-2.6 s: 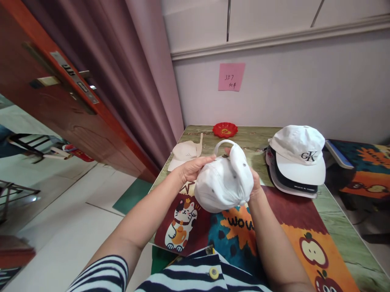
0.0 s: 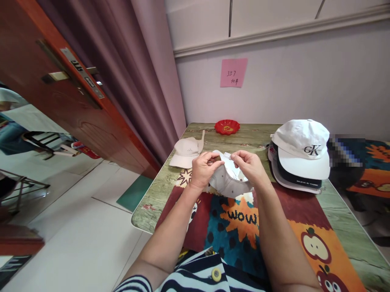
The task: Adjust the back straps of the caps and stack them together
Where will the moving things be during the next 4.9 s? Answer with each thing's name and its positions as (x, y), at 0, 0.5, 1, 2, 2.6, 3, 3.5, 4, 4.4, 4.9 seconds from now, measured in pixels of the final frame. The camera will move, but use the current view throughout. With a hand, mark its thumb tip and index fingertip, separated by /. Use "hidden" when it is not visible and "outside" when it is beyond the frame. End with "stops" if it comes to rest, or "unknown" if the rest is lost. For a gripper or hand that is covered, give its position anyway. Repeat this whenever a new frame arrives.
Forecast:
left hand: (224, 162)/(220, 157) (225, 164)/(222, 158) (224, 163)/(222, 157) (222, 167)/(226, 162) (221, 166)/(227, 165) (219, 167)/(223, 163) stops
right hand: (230, 155)/(234, 164) (227, 158)/(232, 167) (228, 158)/(230, 164) (228, 164)/(230, 168) (225, 164)/(228, 168) (227, 162)/(230, 168) (225, 162)/(228, 167) stops

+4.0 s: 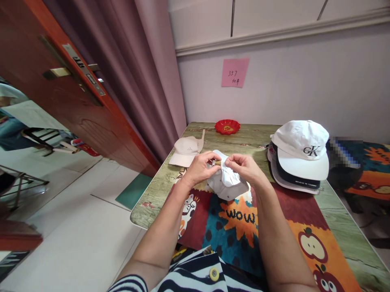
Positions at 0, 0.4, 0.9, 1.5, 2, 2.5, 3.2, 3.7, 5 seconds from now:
left hand: (218, 167)/(222, 163) (218, 166)/(222, 162) (219, 167)/(223, 163) (219, 157)/(220, 162) (220, 166)/(221, 161) (224, 167)/(223, 160) (220, 165)/(217, 165) stops
right hand: (225, 162)/(228, 168) (222, 161)/(226, 166) (223, 162)/(227, 167) (223, 162)/(226, 167) (224, 161)/(227, 166) (223, 161)/(228, 166) (223, 172)/(228, 176) (224, 165)/(231, 172) (223, 167)/(228, 173)

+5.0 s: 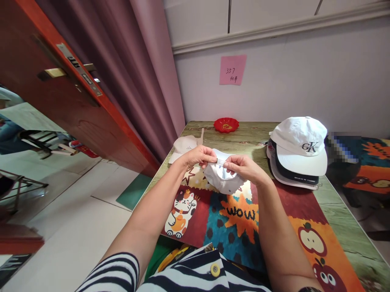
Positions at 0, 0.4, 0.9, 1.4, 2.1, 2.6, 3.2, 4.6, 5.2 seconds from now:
white cap with navy pony logo: (224, 174) (223, 172) (224, 175) (225, 176) (223, 171) (221, 171) (220, 171) (217, 169) (216, 168)
left hand: (218, 163)/(216, 162) (216, 160)/(214, 163) (218, 168)/(217, 160) (218, 166)/(221, 163) (217, 166)/(218, 163) (206, 167)/(218, 165) (206, 168)/(212, 165) (208, 164)/(211, 159) (194, 156)/(198, 151)
right hand: (223, 165)/(228, 172) (227, 163)/(232, 171) (222, 163)/(227, 169) (221, 163)/(223, 168) (222, 163)/(224, 169) (218, 163)/(221, 169) (213, 165)/(216, 171) (210, 162)/(212, 167) (240, 173)/(234, 169)

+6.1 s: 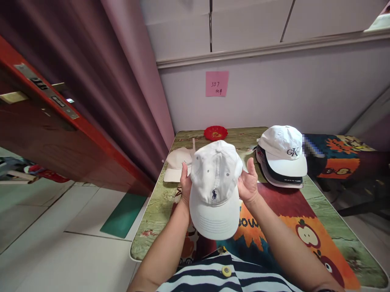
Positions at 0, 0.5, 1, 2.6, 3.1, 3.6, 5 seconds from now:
white cap with navy pony logo: (215, 187) (222, 188) (206, 168) (284, 150) stops
pale beige cap: (178, 162) (178, 162) (178, 162) (178, 162) (178, 162) (180, 165) (212, 169)
right hand: (248, 157)/(224, 157) (245, 165)/(227, 162) (240, 179)/(228, 180) (293, 173)/(297, 170) (260, 190)/(262, 191) (225, 189)/(225, 192) (234, 161)/(231, 156)

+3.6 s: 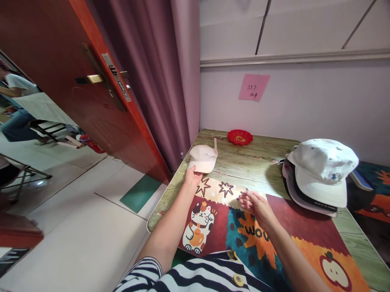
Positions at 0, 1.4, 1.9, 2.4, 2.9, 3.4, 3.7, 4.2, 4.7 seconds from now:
pale beige cap: (203, 158) (244, 167) (243, 178) (244, 181) (247, 171) (244, 193) (243, 196) (241, 204) (240, 209)
left hand: (197, 166)/(195, 163) (227, 152)/(228, 150) (236, 160)/(235, 153) (235, 159)/(237, 153) (234, 148)/(236, 143) (229, 170)/(232, 165) (226, 174)/(229, 170) (221, 180)/(225, 177) (227, 183)/(229, 180)
right hand: (245, 191)/(244, 194) (265, 164)/(261, 158) (267, 158)/(261, 162) (268, 154)/(266, 158) (279, 143)/(277, 146) (259, 167)/(257, 173) (254, 170)/(251, 175) (251, 177)/(249, 178) (244, 182)/(242, 186)

